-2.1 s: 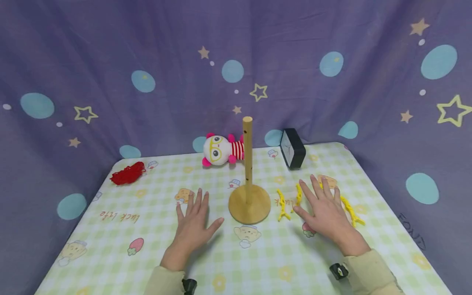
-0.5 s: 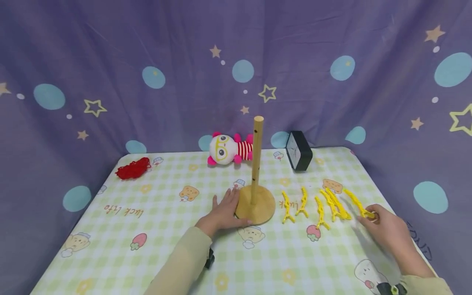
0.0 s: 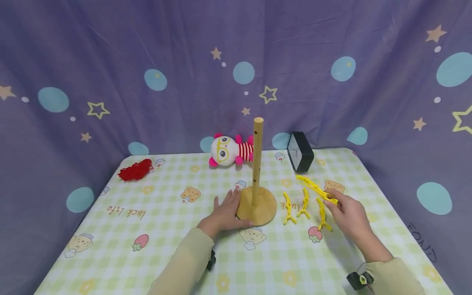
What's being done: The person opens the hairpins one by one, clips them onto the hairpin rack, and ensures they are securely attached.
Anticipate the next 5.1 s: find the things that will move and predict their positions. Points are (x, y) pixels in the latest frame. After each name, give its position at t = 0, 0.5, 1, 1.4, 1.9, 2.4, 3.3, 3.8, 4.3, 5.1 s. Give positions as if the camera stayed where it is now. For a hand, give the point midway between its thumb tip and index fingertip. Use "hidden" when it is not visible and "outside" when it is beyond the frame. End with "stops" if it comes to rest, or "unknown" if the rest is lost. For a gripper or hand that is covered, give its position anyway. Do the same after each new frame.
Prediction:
yellow hair clip: (316, 188) (271, 197) (260, 199) stops
yellow hair clip: (339, 203) (339, 203) (339, 203) (339, 203) (339, 203) (339, 204) (343, 204) (335, 193) (323, 195) (304, 194)
right hand: (319, 197) (276, 200) (265, 200) (278, 200) (333, 205) (341, 217) (342, 215) (335, 198) (328, 196) (311, 195)

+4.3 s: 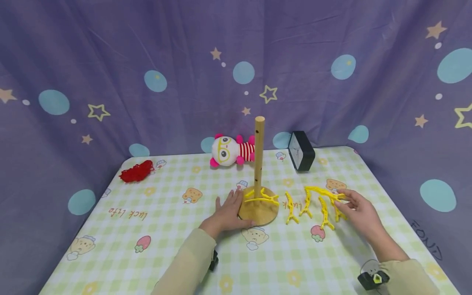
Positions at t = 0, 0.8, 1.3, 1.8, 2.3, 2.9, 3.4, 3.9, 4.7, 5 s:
yellow hair clip: (325, 193) (306, 193) (291, 190) (271, 194) (263, 196) stops
right hand: (330, 195) (313, 194) (298, 192) (278, 192) (266, 194) (275, 195) (310, 195) (332, 206) (333, 219) (335, 217)

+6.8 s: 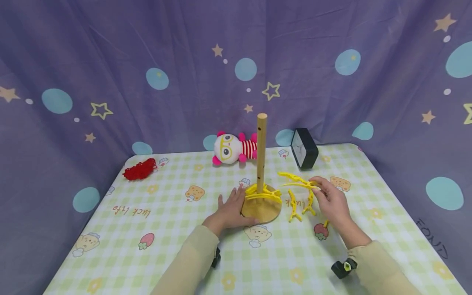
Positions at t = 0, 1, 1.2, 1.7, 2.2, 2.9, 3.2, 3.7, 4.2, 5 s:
yellow hair clip: (299, 181) (266, 191) stops
yellow hair clip: (327, 223) (327, 223) (327, 223) (327, 223) (327, 223) (328, 208) (328, 205) (309, 186) (278, 185) (264, 189)
right hand: (306, 184) (270, 189) (273, 189) (300, 196) (320, 213) (322, 223) (326, 217) (315, 193) (282, 188) (290, 190)

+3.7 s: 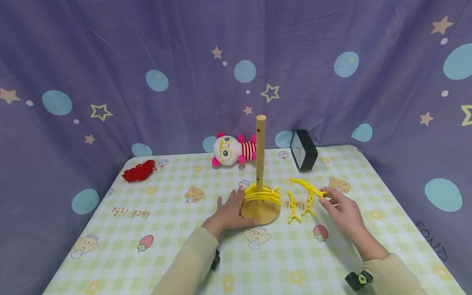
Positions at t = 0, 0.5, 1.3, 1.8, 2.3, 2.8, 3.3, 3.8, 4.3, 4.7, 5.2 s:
yellow hair clip: (308, 187) (277, 186) (263, 191) stops
yellow hair clip: (310, 202) (310, 202) (310, 202) (310, 202) (310, 202) (314, 200) (317, 187) (298, 182) (268, 184) (264, 188) (264, 188)
right hand: (314, 194) (281, 190) (289, 192) (304, 208) (301, 215) (307, 211) (315, 196) (305, 187) (275, 186) (274, 185) (285, 219)

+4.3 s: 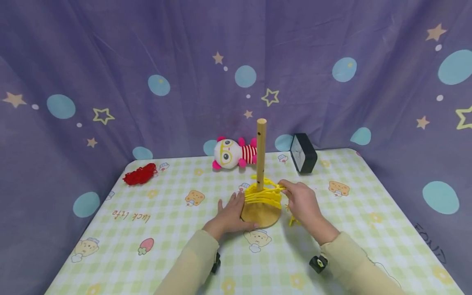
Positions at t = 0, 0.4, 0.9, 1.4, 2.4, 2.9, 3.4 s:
yellow hair clip: (292, 220) (292, 220) (292, 220) (293, 207) (303, 186) (281, 182) (264, 187)
right hand: (275, 188) (274, 187) (286, 221) (287, 224) (308, 193) (288, 185) (272, 183)

